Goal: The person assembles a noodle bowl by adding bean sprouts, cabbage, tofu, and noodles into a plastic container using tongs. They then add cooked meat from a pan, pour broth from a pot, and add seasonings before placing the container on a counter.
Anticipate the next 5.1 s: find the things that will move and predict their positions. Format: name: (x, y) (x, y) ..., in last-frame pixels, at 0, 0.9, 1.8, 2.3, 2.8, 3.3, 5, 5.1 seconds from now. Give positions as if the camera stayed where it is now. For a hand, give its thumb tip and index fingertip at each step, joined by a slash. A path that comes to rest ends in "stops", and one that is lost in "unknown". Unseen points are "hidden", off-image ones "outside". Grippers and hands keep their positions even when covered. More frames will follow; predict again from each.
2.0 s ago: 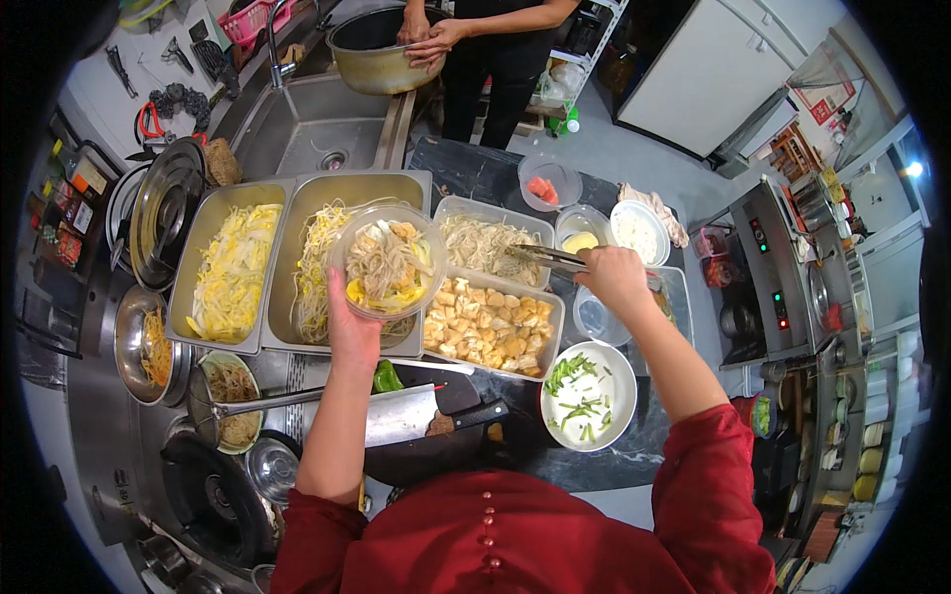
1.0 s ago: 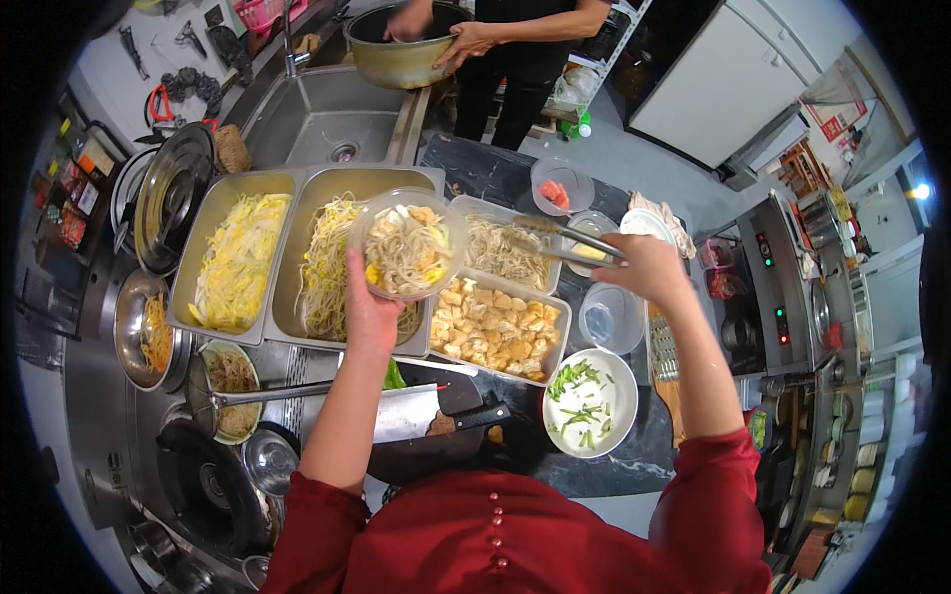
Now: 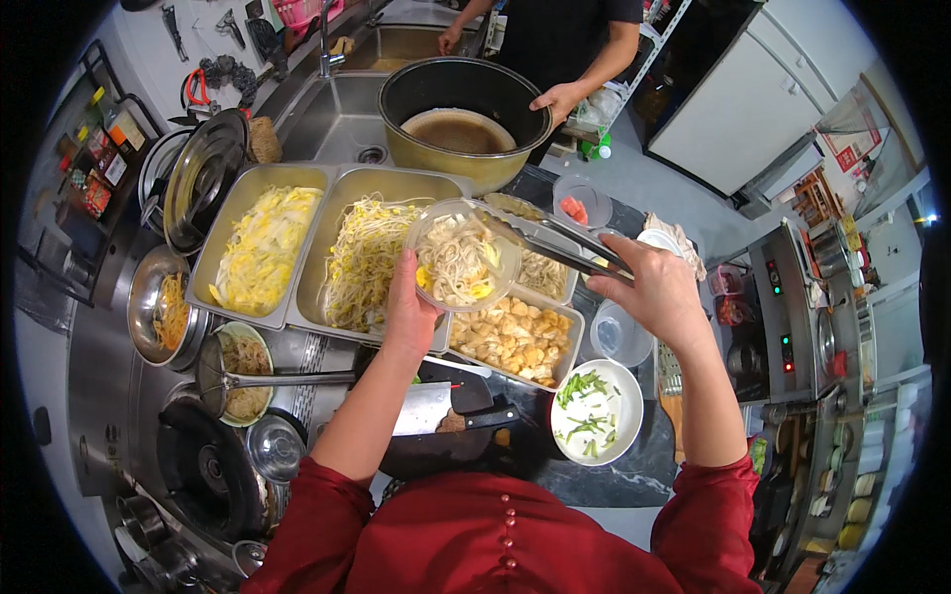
round clear plastic noodle container: (462, 255) (402, 261) (399, 260) (420, 260) (450, 264) (415, 265) (453, 271) (453, 268)
metal tongs: (553, 236) (554, 264) (545, 266) (595, 256) (585, 233) (550, 263) (508, 253) (491, 259)
left hand: (403, 248)/(431, 235) (340, 258)/(371, 243) (340, 258)/(369, 242) (361, 256)/(388, 243) (393, 258)/(414, 243) (357, 263)/(382, 248) (394, 255)/(419, 243) (394, 251)/(422, 241)
right hand: (600, 279)/(607, 242) (572, 290)/(583, 270) (563, 291)/(574, 270) (623, 298)/(635, 279) (625, 306)/(633, 267) (571, 290)/(584, 276) (552, 284)/(563, 245) (543, 299)/(551, 253)

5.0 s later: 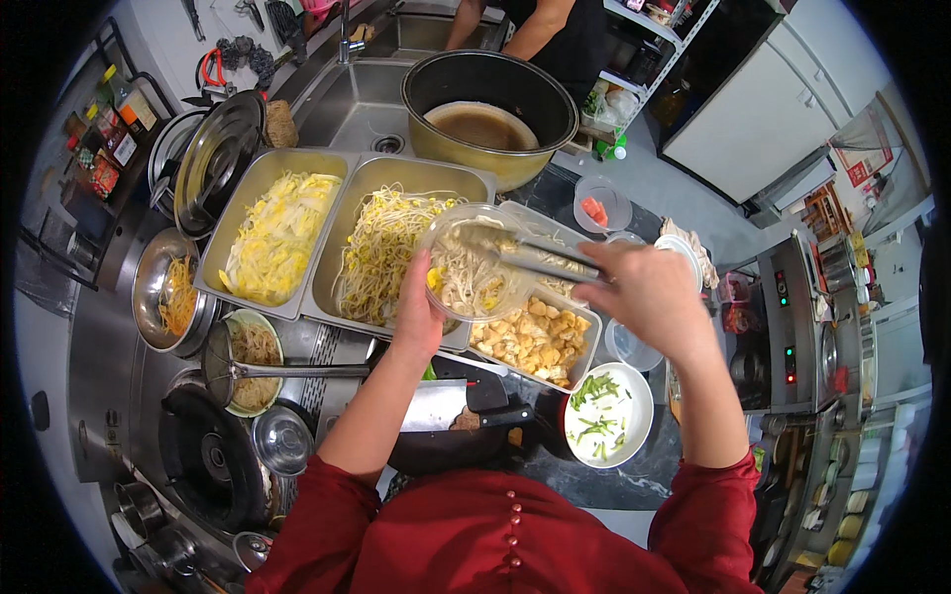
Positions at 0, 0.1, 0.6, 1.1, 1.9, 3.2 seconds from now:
round clear plastic noodle container: (475, 267) (476, 265) (463, 259) (433, 243) (465, 253) (298, 308)
metal tongs: (538, 254) (520, 259) (560, 280) (609, 251) (630, 226) (449, 256)
left hand: (417, 248)/(442, 238) (418, 245)/(445, 236) (409, 239)/(434, 230) (378, 233)/(405, 223) (407, 236)/(429, 228) (238, 326)/(265, 294)
right hand: (581, 287)/(593, 249) (571, 302)/(581, 256) (621, 319)/(620, 269) (637, 279)/(645, 254) (676, 289)/(681, 251) (462, 311)/(490, 234)

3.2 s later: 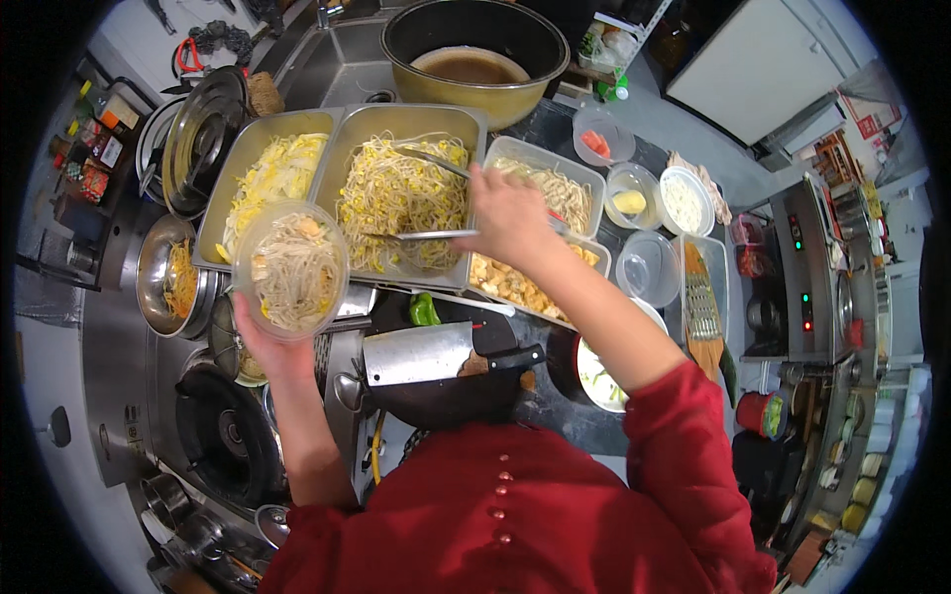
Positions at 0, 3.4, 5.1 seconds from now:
round clear plastic noodle container: (293, 269) outside outside
left hand: (234, 295)/(259, 260) (756, 587)/(746, 589) outside/(739, 593)

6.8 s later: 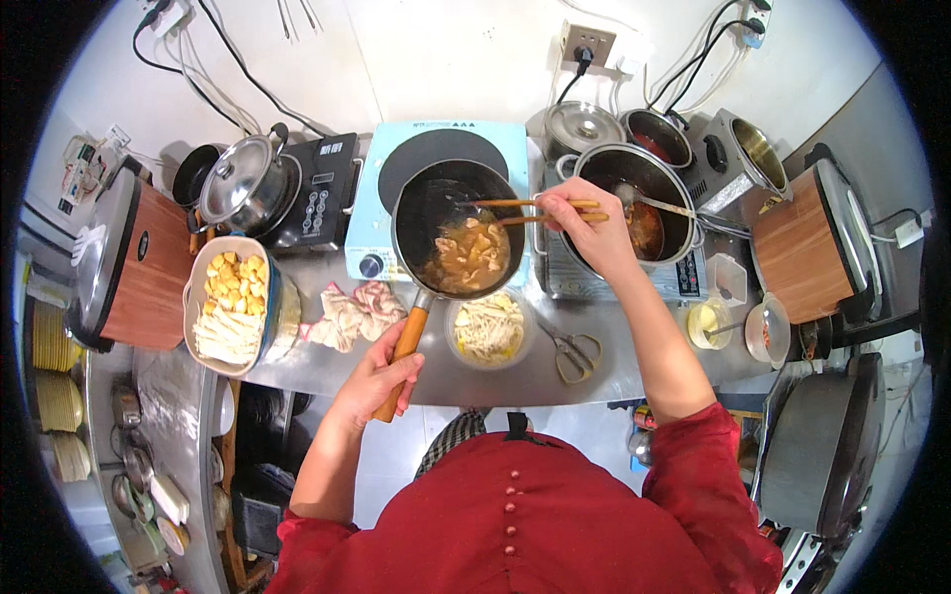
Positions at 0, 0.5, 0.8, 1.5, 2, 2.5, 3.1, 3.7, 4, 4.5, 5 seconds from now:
saucepan with wooden handle: (458, 230) (454, 287) (461, 297) (438, 276) (424, 281) (469, 294) (449, 271) (426, 183) (419, 164) stops
pair of wooden chopsticks: (532, 211) (581, 319) (568, 323) (564, 319) (556, 316) (532, 324) (591, 312) (452, 174) stops
kitchen scissors with yellowish handles: (566, 347) (566, 347) (566, 347) (566, 347) (566, 347) (566, 347) (566, 347) (566, 347) (566, 347) (561, 331) (598, 364)
left hand: (421, 357)/(419, 320) (431, 418)/(414, 375) (433, 424)/(412, 380) (413, 413)/(389, 368) (409, 414)/(384, 371) (416, 424)/(401, 375) (403, 406)/(383, 355) (389, 277)/(402, 262) (348, 236)/(378, 236) (453, 351)/(445, 331) (473, 360)/(462, 342)
right hand: (547, 196)/(543, 204) (625, 291)/(603, 309) (604, 299)/(585, 316) (597, 303)/(580, 318) (583, 301)/(572, 313) (554, 312)/(551, 321) (661, 282)/(639, 300) (595, 243)/(591, 229) (643, 294)/(639, 287) (574, 357)/(564, 332) (609, 381)/(593, 364)

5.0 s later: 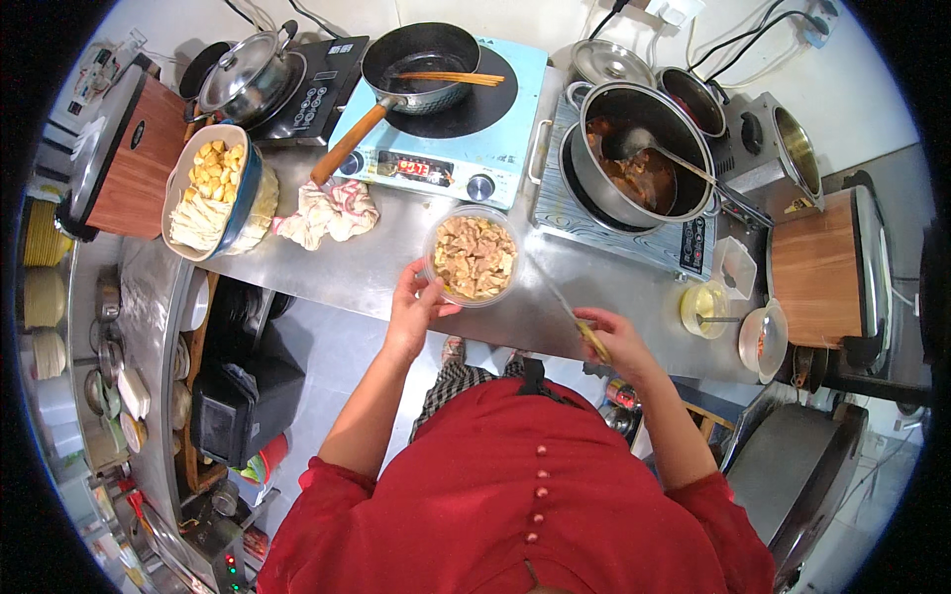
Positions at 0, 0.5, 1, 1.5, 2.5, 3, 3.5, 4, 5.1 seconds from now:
round clear plastic noodle container: (473, 255) (494, 253) (497, 253) (501, 249) stops
kitchen scissors with yellowish handles: (572, 315) (522, 327) (531, 286) (614, 241) (547, 257) (561, 267) (694, 211) (565, 269) (540, 235)
left hand: (439, 279)/(433, 259) (453, 289)/(451, 272) (463, 271)/(456, 244) (464, 268)/(457, 243) (457, 262)/(451, 240) (449, 259)/(441, 241) (483, 268)/(487, 256) (434, 288)/(433, 275) (431, 279)/(433, 270)
right hand: (580, 336)/(569, 314) (531, 351)/(538, 318) (538, 310)/(546, 280) (622, 278)/(625, 242) (573, 282)/(562, 250) (588, 290)/(576, 256) (694, 253)/(701, 211) (588, 290)/(581, 264) (564, 262)/(558, 234)

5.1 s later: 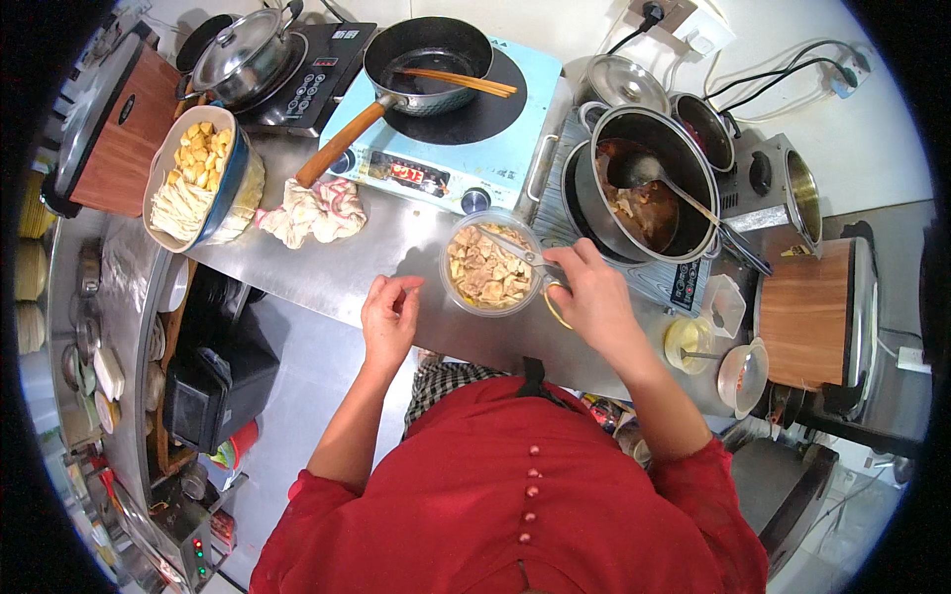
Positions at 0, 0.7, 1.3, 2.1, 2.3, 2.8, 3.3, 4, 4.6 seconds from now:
round clear plastic noodle container: (492, 264) (492, 264) (492, 264) (492, 264) (492, 264) (483, 269) (478, 356) (546, 342) hidden
kitchen scissors with yellowish handles: (533, 260) (528, 267) (633, 249) (577, 312) (593, 332) stops
left hand: (416, 292)/(418, 283) (400, 271)/(404, 265) (409, 275)/(412, 272) (404, 270)/(408, 266) (418, 261)/(431, 252) (430, 265)/(447, 270) (409, 353)/(430, 324) (458, 337)/(478, 300) unknown
right hand: (555, 291)/(552, 261) (545, 296)/(546, 268) (630, 287)/(644, 256) (585, 350)/(596, 318) (596, 353)/(605, 328) (561, 315)/(553, 301) (525, 306)/(497, 304) (669, 229)/(675, 228) (417, 384)/(393, 400)

